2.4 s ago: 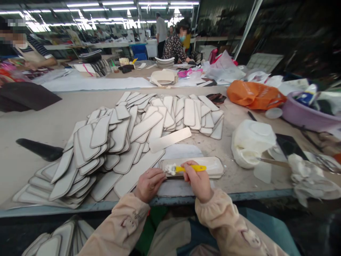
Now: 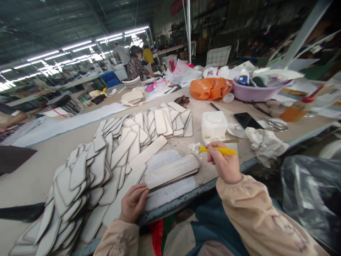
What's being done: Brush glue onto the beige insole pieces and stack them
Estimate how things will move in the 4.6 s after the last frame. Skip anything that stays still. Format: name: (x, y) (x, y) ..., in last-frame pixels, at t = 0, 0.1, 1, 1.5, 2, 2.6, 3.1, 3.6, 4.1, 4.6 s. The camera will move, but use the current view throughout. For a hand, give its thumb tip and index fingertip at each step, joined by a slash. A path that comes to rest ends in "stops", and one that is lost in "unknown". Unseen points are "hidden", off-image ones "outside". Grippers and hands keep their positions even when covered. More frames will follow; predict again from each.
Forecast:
yellow glue brush: (214, 150) (218, 147) (213, 146) (201, 156) (191, 153) (190, 154) (190, 155) (190, 155) (176, 164) (187, 165)
thin beige insole strip: (149, 151) (149, 151) (151, 154) (170, 178) (168, 171) (169, 172) (168, 172) (168, 171) (163, 173) (165, 172)
left hand: (144, 192)/(146, 189) (136, 186)/(137, 182) (137, 171)/(133, 168) (144, 193)/(145, 187) (146, 179)/(143, 175) (142, 181)/(141, 177) (148, 191)/(151, 187) stops
right hand: (209, 147)/(206, 149) (214, 144)/(210, 146) (206, 156)/(205, 149) (192, 166)/(197, 159) (186, 160)/(186, 154) (186, 161)/(186, 154) (186, 161)/(185, 155) (185, 161)/(185, 155) (174, 172)/(173, 169) (182, 169)/(182, 166)

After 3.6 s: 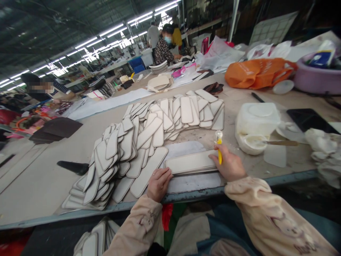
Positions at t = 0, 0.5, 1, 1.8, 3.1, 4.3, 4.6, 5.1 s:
yellow glue brush: (220, 149) (203, 156) (216, 160) (225, 152) (231, 177) (233, 180) (235, 179) (233, 171)
thin beige insole strip: (191, 161) (187, 162) (190, 162) (191, 162) (194, 170) (189, 168) (191, 168) (188, 162)
beige insole piece with dark edge: hidden hidden hidden (191, 163) (193, 171) (188, 169) (190, 169) (187, 163)
left hand: (170, 176)/(173, 172) (170, 176)/(173, 172) (170, 176)/(174, 172) (167, 161)/(163, 161) (172, 142)/(167, 140) (161, 142)/(161, 142) (164, 142)/(163, 141) (171, 150)/(170, 148)
right hand: (213, 155)/(213, 149) (200, 164)/(198, 160) (209, 163)/(209, 160) (219, 158)/(219, 153) (216, 182)/(225, 178) (221, 183)/(227, 183) (222, 181)/(229, 179) (219, 180)/(229, 174)

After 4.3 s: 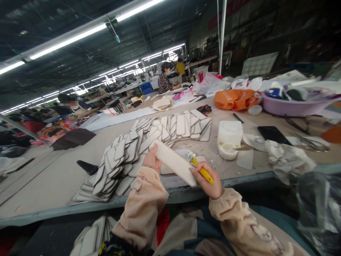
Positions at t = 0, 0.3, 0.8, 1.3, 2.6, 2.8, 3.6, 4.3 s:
yellow glue brush: (201, 169) (203, 168) (203, 165) (207, 171) (205, 201) (210, 201) (217, 195) (208, 183)
thin beige insole strip: (174, 162) (175, 162) (174, 158) (177, 163) (166, 189) (170, 188) (179, 182) (175, 173)
beige insole piece with dark edge: (174, 164) (175, 163) (174, 160) (177, 164) (166, 191) (170, 190) (179, 184) (175, 174)
left hand: (157, 144)/(157, 145) (158, 144)/(158, 144) (164, 150)/(162, 149) (164, 152)/(163, 149) (141, 166)/(146, 165) (145, 166)/(148, 165) (173, 175)/(174, 171) (171, 160)/(170, 160)
right hand: (193, 171)/(198, 172) (194, 170)/(199, 170) (193, 171)/(201, 167) (193, 176)/(202, 170) (191, 203)/(203, 197) (194, 201)/(206, 196) (202, 195)/(214, 191) (198, 181)/(205, 183)

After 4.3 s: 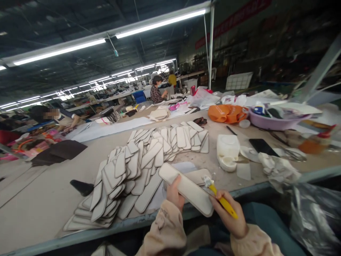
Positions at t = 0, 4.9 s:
yellow glue brush: (221, 199) (225, 157)

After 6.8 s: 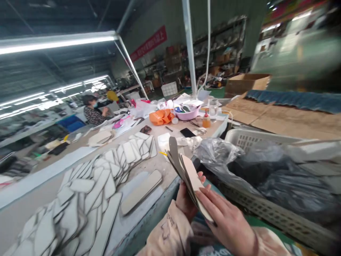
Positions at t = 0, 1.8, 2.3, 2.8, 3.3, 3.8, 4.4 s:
bundle of beige insole pieces: (188, 178) (126, 213) (135, 215) (137, 216) (140, 230) (146, 227) (142, 207)
left hand: (183, 179)/(197, 175) (84, 238)/(101, 215) (121, 220)/(117, 212) (97, 248)/(116, 238) outside/(141, 232) (124, 255)/(135, 234) (129, 225)/(121, 218)
right hand: (212, 212)/(196, 195) (148, 205)/(135, 204) (151, 205)/(142, 205) (140, 208)/(135, 210) (152, 221)/(139, 211) (164, 212)/(162, 196) (158, 196)/(157, 186)

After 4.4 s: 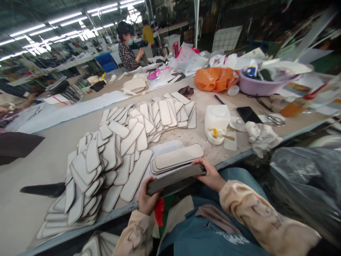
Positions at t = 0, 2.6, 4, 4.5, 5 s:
bundle of beige insole pieces: (176, 178) (190, 156) (219, 153) hidden hidden
grey translucent plastic bag: (308, 181) (308, 181) (322, 188) (326, 209) outside
left hand: (161, 188)/(154, 177) (189, 171)/(181, 153) (223, 186)/(220, 174) (295, 213)/(289, 201) outside
right hand: (195, 175)/(195, 165) (244, 170)/(240, 157) outside outside outside

